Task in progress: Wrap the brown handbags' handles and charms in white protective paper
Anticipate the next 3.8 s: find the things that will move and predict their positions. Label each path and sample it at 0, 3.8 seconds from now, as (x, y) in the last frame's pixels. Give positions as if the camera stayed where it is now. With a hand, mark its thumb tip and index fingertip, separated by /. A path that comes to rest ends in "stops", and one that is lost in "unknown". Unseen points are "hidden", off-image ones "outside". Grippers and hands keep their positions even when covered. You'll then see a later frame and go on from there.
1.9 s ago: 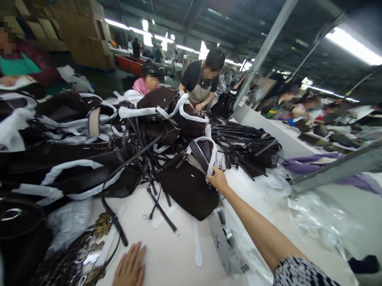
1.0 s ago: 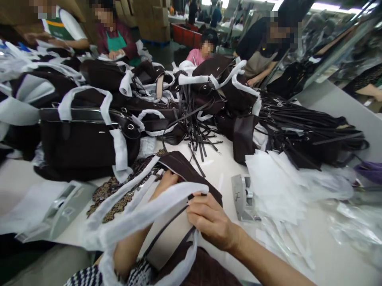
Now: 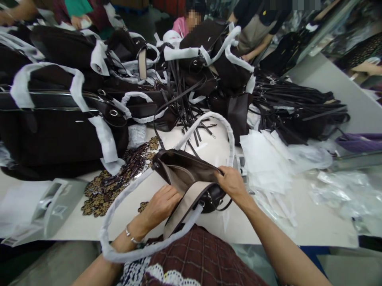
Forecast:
right hand: (214, 172)/(215, 175) (196, 49)/(194, 50)

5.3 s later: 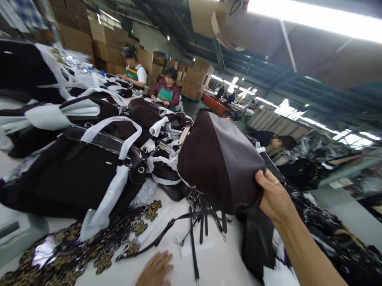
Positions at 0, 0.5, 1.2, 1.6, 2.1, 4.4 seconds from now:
small brown handbag with wrapped handles: (220, 163) outside outside outside outside outside
coiled strap wrapped in white paper: hidden (178, 260) hidden hidden hidden outside
left hand: (172, 273)/(177, 264) (139, 258)/(144, 247) (139, 271)/(142, 257) outside outside/(160, 284) outside
right hand: (257, 172)/(248, 163) outside outside/(222, 265) outside outside outside

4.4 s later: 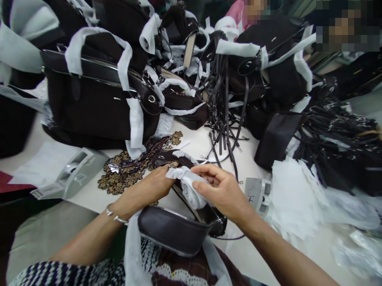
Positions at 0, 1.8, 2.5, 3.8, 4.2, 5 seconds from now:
small brown handbag with wrapped handles: (185, 205) (201, 200) (189, 195) (188, 198) stops
flower charm with brown tassel: hidden hidden hidden (234, 272) (227, 271) (222, 274)
right hand: (193, 182)/(192, 172) (218, 185)/(213, 183) (203, 226)/(204, 219) (239, 255)/(223, 249) (233, 270)/(219, 263) (233, 281)/(225, 262)

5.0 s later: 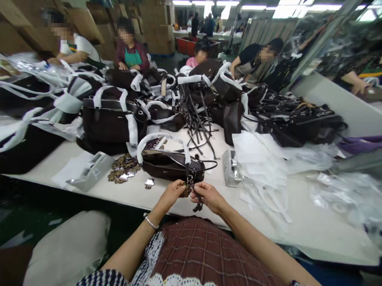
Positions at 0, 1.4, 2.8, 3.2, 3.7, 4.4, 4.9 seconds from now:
flower charm with brown tassel: (192, 194) (193, 195) (179, 189) (181, 194) (183, 192) (193, 201) (192, 203)
white protective paper sheet: hidden (252, 145) (190, 196) (184, 204) (185, 201) (190, 198) (189, 198)
left hand: (189, 187)/(187, 186) (197, 184)/(193, 186) (185, 180)/(182, 182) (187, 185)/(183, 181) (184, 188)/(177, 184) (184, 191)/(181, 183) (187, 187)/(183, 196)
right hand: (194, 187)/(195, 189) (253, 158)/(247, 152) (202, 181)/(191, 182) (186, 183)/(185, 184) (185, 182)/(186, 180) stops

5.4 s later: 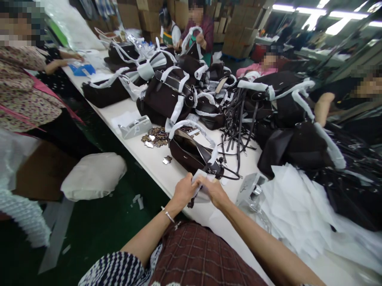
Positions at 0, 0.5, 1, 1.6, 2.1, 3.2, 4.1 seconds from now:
flower charm with brown tassel: (193, 195) (198, 197) (198, 194) (189, 190) (188, 183) (179, 191) hidden
white protective paper sheet: (199, 186) (196, 198) (192, 193) (186, 186) (187, 181) (181, 190) (186, 178)
left hand: (200, 179)/(194, 182) (177, 217)/(177, 216) (200, 180)/(200, 181) (196, 171)/(198, 177) (198, 171)/(198, 172) (193, 174)/(197, 174) (187, 183)/(184, 177)
right hand: (200, 176)/(198, 178) (200, 171)/(203, 172) (198, 171)/(199, 174) (196, 173)/(198, 174) (197, 174)/(201, 173) (195, 173)/(193, 167) (191, 174)/(191, 173)

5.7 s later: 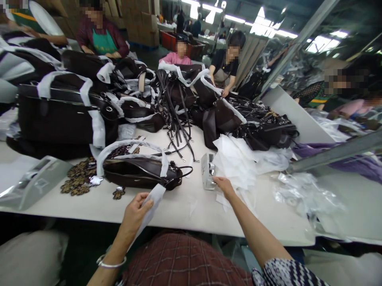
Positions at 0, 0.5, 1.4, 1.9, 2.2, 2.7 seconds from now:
white protective paper sheet: (149, 207) (150, 205) (145, 201) (147, 198) (149, 199) (145, 206)
left hand: (154, 199)/(150, 197) (154, 199)/(150, 196) (150, 199)/(150, 197) (148, 198)/(151, 188) stops
right hand: (214, 177)/(213, 180) (218, 179)/(217, 183) (148, 197)/(154, 191) (150, 192)/(156, 190) (153, 193)/(158, 194) (167, 196)/(174, 200)

